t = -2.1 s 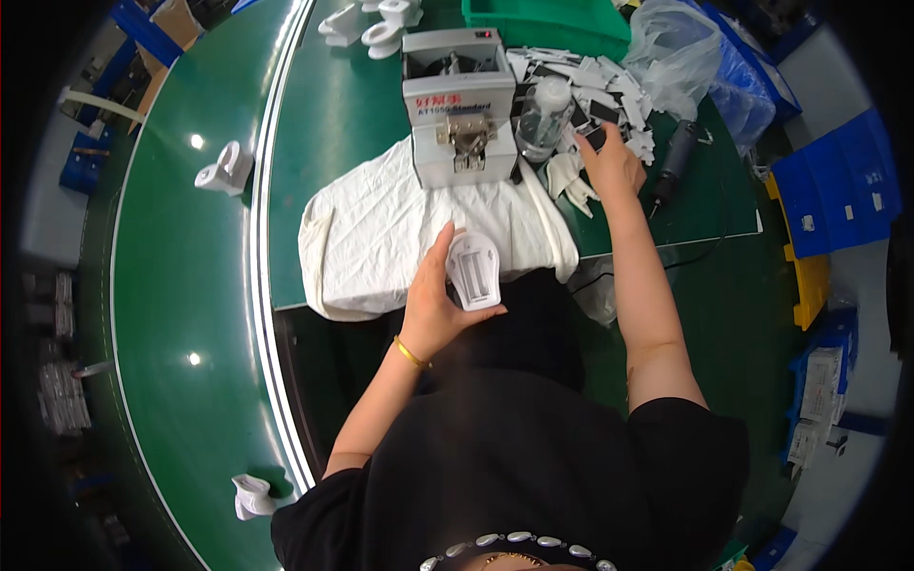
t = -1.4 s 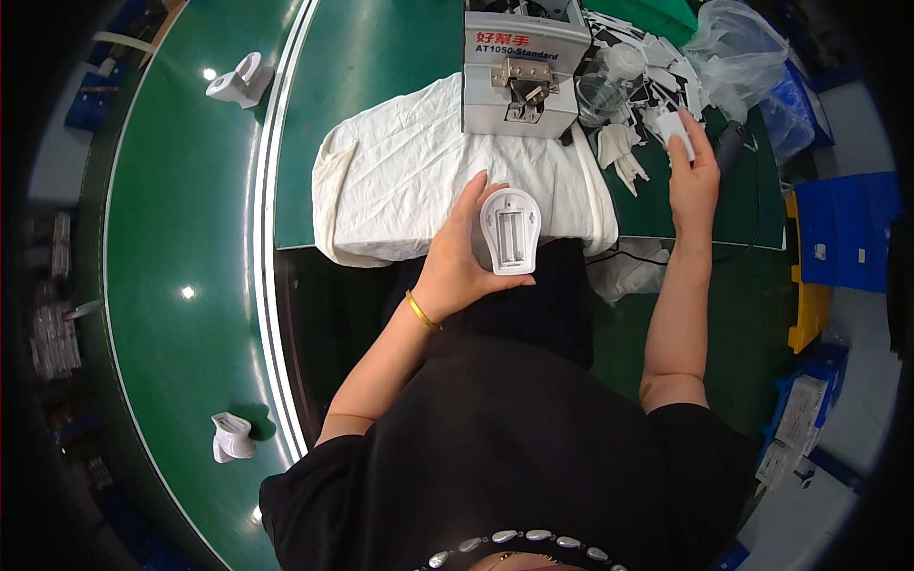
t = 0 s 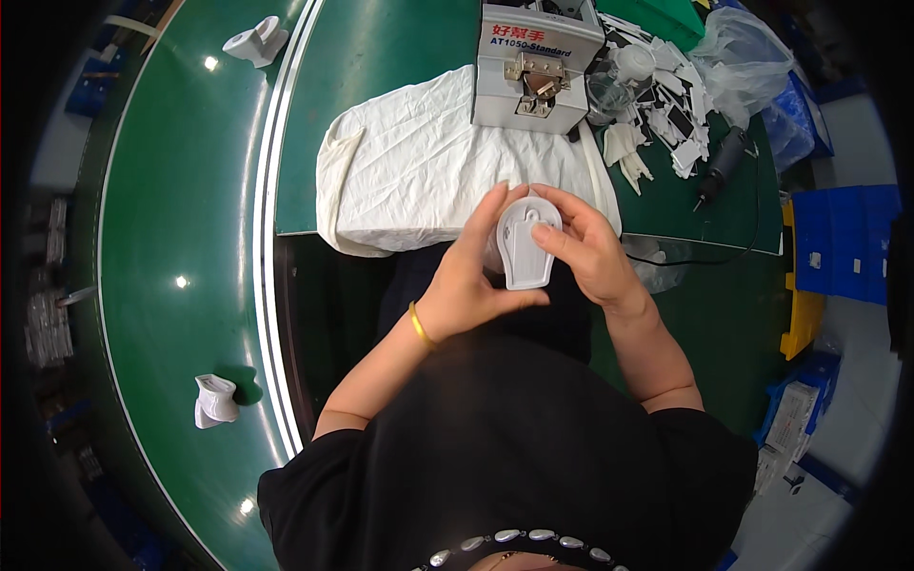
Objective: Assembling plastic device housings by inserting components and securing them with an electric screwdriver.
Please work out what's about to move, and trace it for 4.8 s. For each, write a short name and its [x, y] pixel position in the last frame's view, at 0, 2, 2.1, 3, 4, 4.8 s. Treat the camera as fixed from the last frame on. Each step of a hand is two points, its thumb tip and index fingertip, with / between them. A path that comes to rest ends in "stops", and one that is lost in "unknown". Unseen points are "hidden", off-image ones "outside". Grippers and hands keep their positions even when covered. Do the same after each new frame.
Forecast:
white toilet-shaped plastic housing: [526, 243] [520, 216] [525, 217] [512, 215] [510, 211] [509, 205]
small white battery cover: [527, 256] [542, 204] [546, 204] [522, 229] stops
dark gray electric screwdriver: [724, 163] hidden hidden outside [652, 99] [638, 95]
left hand: [539, 296]/[496, 179] [552, 245]/[543, 179] [556, 247]/[547, 182] [530, 261]/[533, 194] [535, 261]/[541, 199] [534, 258]/[541, 196]
right hand: [536, 232]/[527, 190] [773, 170]/[762, 170] [778, 175]/[774, 154] outside [553, 101]/[580, 37] [543, 104]/[570, 43]

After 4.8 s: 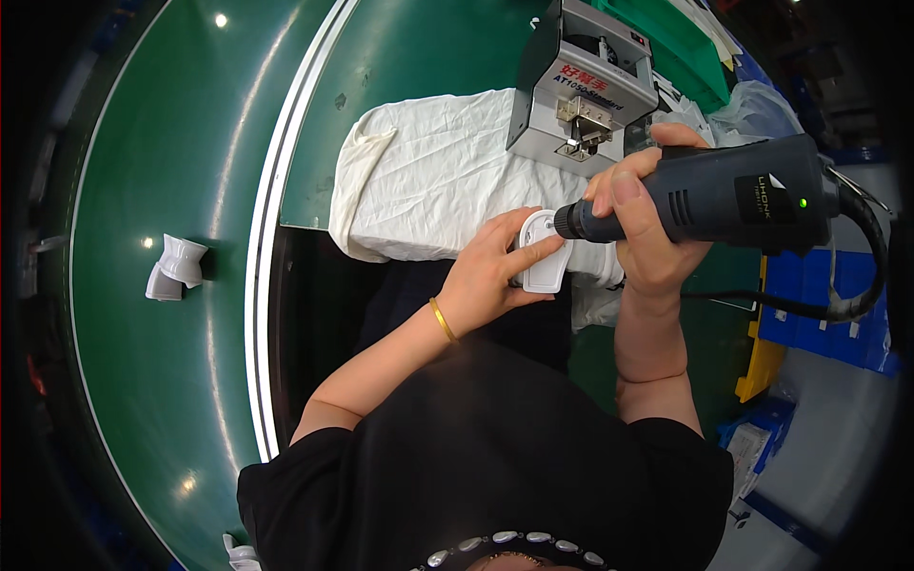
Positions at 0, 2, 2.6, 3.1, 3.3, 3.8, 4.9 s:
white toilet-shaped plastic housing: [543, 251] [385, 164] [281, 25] stops
white toilet-shaped plastic housing: [176, 267] [176, 267] [176, 267] [160, 221] [121, 277] [540, 295] [588, 288]
dark gray electric screwdriver: [700, 197] [731, 234] stops
left hand: [541, 295]/[563, 241] [370, 185]/[345, 147] [264, 160]/[221, 150] [210, 190]/[181, 176] [222, 196]/[188, 178] [487, 296]/[513, 205] [548, 282]/[562, 214]
right hand: [615, 177]/[654, 128] [724, 225]/[734, 226] [724, 215]/[723, 205] [703, 209]/[698, 199] [695, 216]/[690, 205] [534, 314]/[534, 224] [509, 301]/[551, 246]

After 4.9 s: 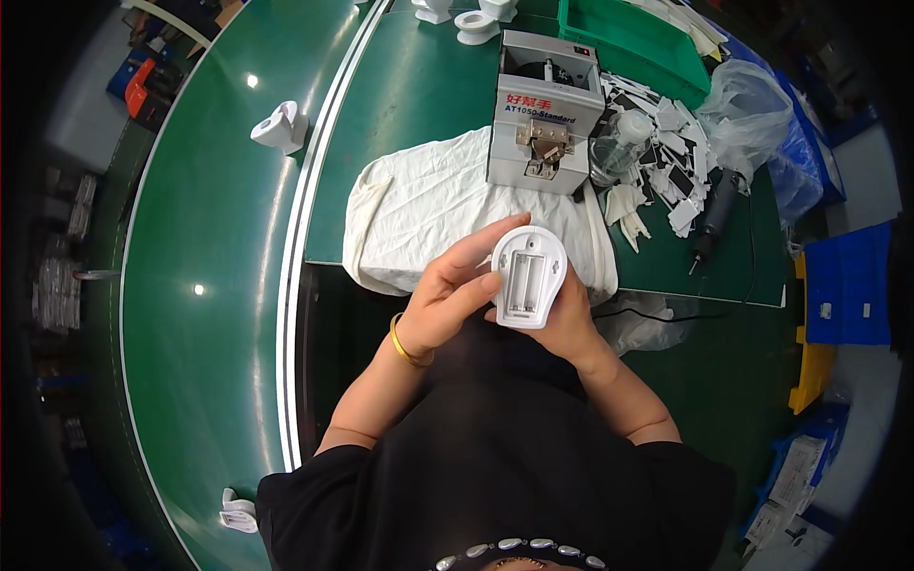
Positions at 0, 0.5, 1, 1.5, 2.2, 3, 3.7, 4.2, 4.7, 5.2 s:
white toilet-shaped plastic housing: [527, 276] [528, 271] [531, 270] [531, 276] [526, 273] [536, 295] [515, 292] [382, 152] [378, 136] [378, 136]
small white battery cover: hidden hidden hidden [696, 201] [535, 278] [538, 303] [517, 320] hidden hidden hidden
left hand: [500, 277]/[520, 220] [534, 337]/[512, 216] [536, 311]/[509, 226] [542, 313]/[517, 223] [537, 319]/[507, 219] [539, 340]/[530, 245] [514, 299]/[501, 239] [411, 161]/[391, 114] [450, 49]/[420, 1] outside
right hand: [496, 311]/[531, 257] [501, 316]/[524, 256] [683, 210]/[701, 206] [692, 200]/[698, 190] [539, 267]/[538, 248] [552, 285]/[547, 247] [523, 301]/[528, 248] [544, 251]/[562, 206] [595, 234]/[598, 221] [655, 210]/[655, 205]

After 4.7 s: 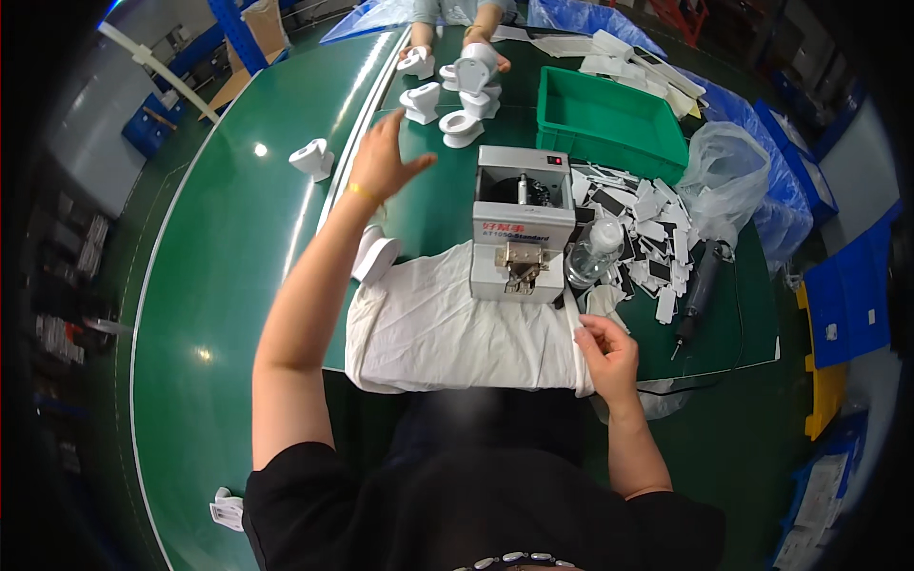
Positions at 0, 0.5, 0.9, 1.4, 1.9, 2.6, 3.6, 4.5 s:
white toilet-shaped plastic housing: [476, 67] [481, 62] [528, 124] [484, 379] [456, 369] [461, 367] [429, 311] [250, 225]
small off-white wiping cloth: [606, 303] [606, 303] [597, 309] [574, 358] [522, 377] [528, 357] [595, 319] [600, 324]
left hand: [432, 161]/[402, 111] [480, 73]/[452, 42] [473, 159]/[421, 87] [486, 424]/[465, 357] [474, 407]/[446, 347] [477, 406]/[451, 342] [444, 350]/[409, 276] [283, 212]/[279, 195]
right hand: [575, 335]/[578, 322] [633, 303]/[634, 297] [596, 317]/[606, 298] [575, 357]/[574, 342] [534, 396]/[514, 383] [530, 373]/[516, 362] [596, 321]/[595, 310] [597, 322]/[596, 312]

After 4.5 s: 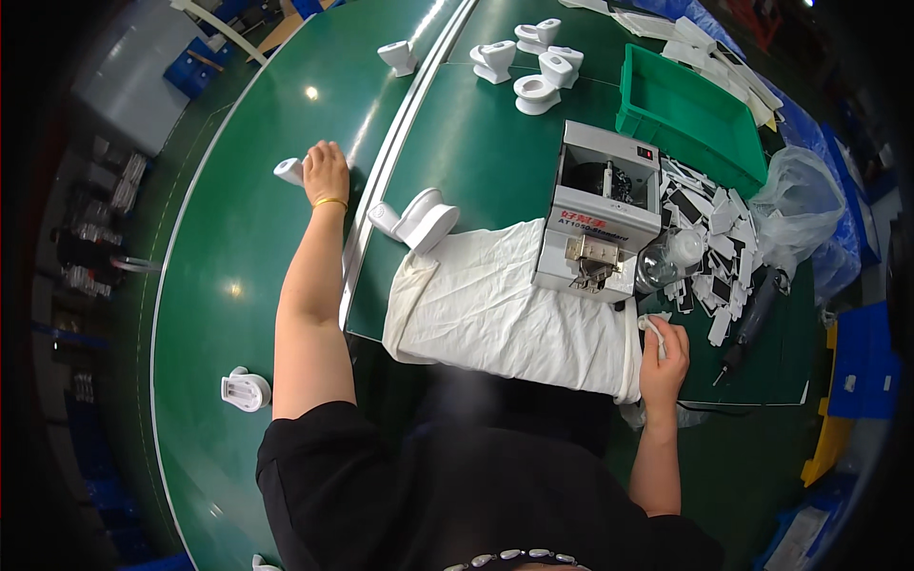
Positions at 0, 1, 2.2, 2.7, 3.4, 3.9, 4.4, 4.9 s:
white toilet-shaped plastic housing: [420, 221] [416, 218] [561, 376] [553, 380] [563, 374] stops
white toilet-shaped plastic housing: [296, 171] [317, 134] stops
dark gray electric screwdriver: [754, 317] [754, 317] [709, 245] [647, 188] [627, 380] [588, 392] [581, 378] [630, 378]
left hand: [334, 158]/[330, 141] [401, 237]/[436, 183] [552, 405]/[575, 377] [550, 411]/[570, 377] [558, 411]/[578, 374] stops
right hand: [652, 330]/[654, 319] [654, 330]/[665, 314] [644, 214]/[690, 186] [563, 226]/[623, 138] [582, 337]/[624, 289] [570, 352]/[611, 308] [584, 339]/[625, 293] [603, 335]/[641, 268]

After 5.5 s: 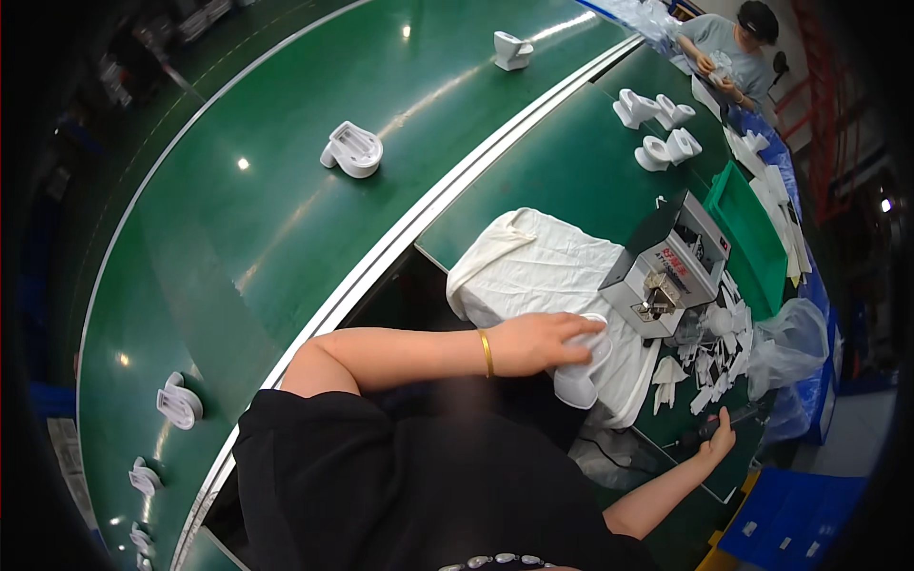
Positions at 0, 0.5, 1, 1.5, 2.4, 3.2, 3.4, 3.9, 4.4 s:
white toilet-shaped plastic housing: [578, 364] [458, 117] [489, 114] stops
white toilet-shaped plastic housing: [353, 150] [353, 150] [394, 133] [383, 142] [612, 318] [611, 368] [615, 367] [628, 364] [621, 371]
small white battery cover: hidden hidden hidden [708, 379] [708, 368] [617, 377] [617, 376] [606, 376] [606, 382]
dark gray electric screwdriver: [714, 425] [715, 421] [736, 410] stops
left hand: [559, 362]/[583, 359] [453, 140]/[436, 126] [384, 127]/[374, 88] [352, 152]/[347, 124] [570, 356]/[587, 252] [584, 402]/[618, 309] [589, 401]/[621, 306] [601, 396]/[624, 300] [604, 405]/[625, 310]
right hand: [724, 405]/[723, 409] [727, 405]/[734, 413] [752, 414]/[763, 414] [703, 375]/[707, 375] [720, 386]/[728, 373] [632, 372]/[643, 355] [631, 372]/[642, 355] [627, 371]/[636, 332] [624, 377]/[638, 341]

